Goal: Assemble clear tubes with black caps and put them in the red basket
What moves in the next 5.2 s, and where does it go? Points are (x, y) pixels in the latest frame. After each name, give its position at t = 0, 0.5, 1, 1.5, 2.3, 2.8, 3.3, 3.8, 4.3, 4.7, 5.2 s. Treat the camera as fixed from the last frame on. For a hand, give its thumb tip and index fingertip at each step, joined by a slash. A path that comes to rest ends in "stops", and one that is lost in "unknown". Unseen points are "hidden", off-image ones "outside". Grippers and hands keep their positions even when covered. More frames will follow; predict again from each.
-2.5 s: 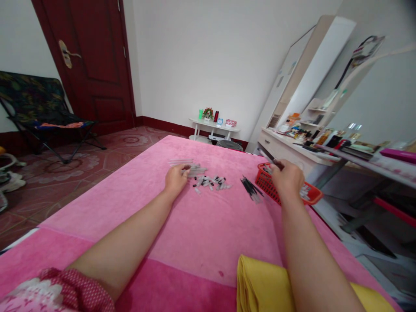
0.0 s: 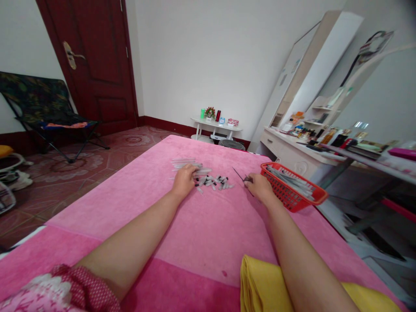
clear pen tube: (200, 171) (203, 173) (201, 162) (192, 162) (196, 162) (199, 164) (202, 166) (204, 168) (205, 168) (206, 169) (207, 171)
thin black pen refill: (239, 176) (224, 176) hidden hidden hidden hidden hidden hidden hidden hidden hidden
left hand: (193, 175)/(202, 171) (194, 177)/(203, 174) (194, 173)/(199, 169) (195, 171)/(197, 166) (197, 172)/(199, 168) (199, 174)/(201, 169) (201, 176)/(203, 172) (202, 177)/(205, 173) stops
right hand: (246, 183)/(245, 183) (236, 178)/(232, 178) (241, 162)/(238, 160) (212, 194)/(208, 188) (213, 192)/(210, 188) (216, 191)/(214, 191) (214, 192)/(211, 186) stops

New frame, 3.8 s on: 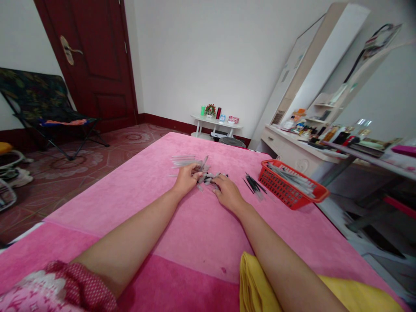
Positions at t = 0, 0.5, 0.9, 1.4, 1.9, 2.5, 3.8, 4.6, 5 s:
clear pen tube: (204, 165) (205, 165) (206, 166) (207, 168) (209, 169) stops

